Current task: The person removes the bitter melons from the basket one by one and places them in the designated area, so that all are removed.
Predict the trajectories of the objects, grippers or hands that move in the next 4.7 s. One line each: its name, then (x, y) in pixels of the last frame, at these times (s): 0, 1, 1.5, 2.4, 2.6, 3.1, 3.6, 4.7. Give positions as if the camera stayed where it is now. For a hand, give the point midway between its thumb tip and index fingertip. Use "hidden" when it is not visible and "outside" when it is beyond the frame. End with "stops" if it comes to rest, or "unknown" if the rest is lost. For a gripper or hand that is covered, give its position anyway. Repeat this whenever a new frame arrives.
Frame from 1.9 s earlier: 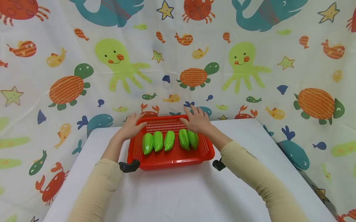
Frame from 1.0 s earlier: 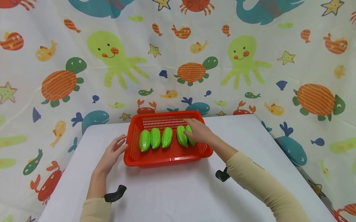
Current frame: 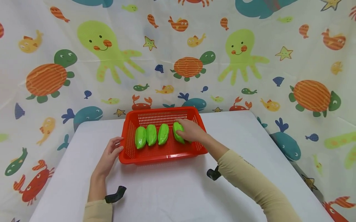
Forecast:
right hand: (172, 127) (148, 126) (140, 126) (134, 132) (134, 134) (132, 138) (131, 140) (132, 132)

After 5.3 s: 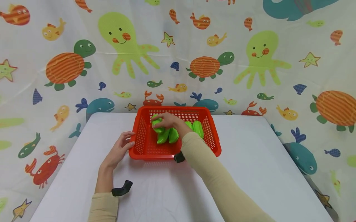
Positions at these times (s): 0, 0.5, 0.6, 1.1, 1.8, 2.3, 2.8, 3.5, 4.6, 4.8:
green toy bitter melon: (157, 125) (162, 124) (163, 124) (167, 124) (171, 121) (175, 114) (190, 110) (212, 119) (225, 133) (224, 132)
right hand: (149, 124) (153, 123) (154, 123) (158, 123) (163, 121) (169, 113) (185, 107) (209, 116) (223, 128) (222, 128)

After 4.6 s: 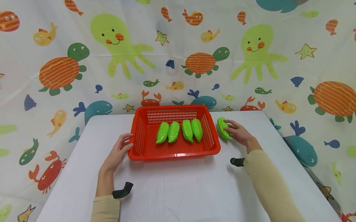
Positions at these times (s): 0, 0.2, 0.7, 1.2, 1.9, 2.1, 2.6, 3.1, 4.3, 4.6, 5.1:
right hand: (221, 124) (221, 124) (220, 124) (221, 122) (222, 121) (225, 117) (221, 102) (198, 96) (168, 98) (162, 103) (158, 110)

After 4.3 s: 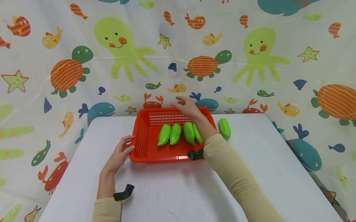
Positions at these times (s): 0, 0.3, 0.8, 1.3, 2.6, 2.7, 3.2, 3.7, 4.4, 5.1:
right hand: (170, 100) (164, 105) (160, 112) (159, 122) (155, 132) stops

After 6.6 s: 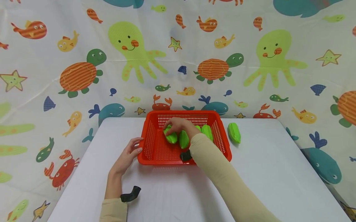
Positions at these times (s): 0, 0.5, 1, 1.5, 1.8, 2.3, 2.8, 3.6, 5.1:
green toy bitter melon: (171, 134) (170, 131) (173, 120) (181, 117) (185, 116) (199, 113) (212, 113) (235, 119) (249, 135)
right hand: (162, 133) (161, 129) (165, 116) (174, 112) (178, 112) (193, 107) (208, 108) (233, 112) (246, 130)

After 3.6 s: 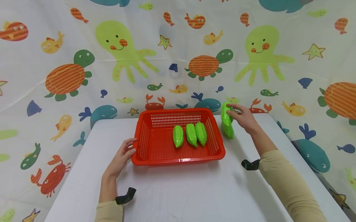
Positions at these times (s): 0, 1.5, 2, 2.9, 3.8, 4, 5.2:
green toy bitter melon: (226, 115) (241, 130) (239, 129) stops
right hand: (225, 108) (238, 125) (236, 125) (235, 125) (238, 123) (239, 117) (215, 100)

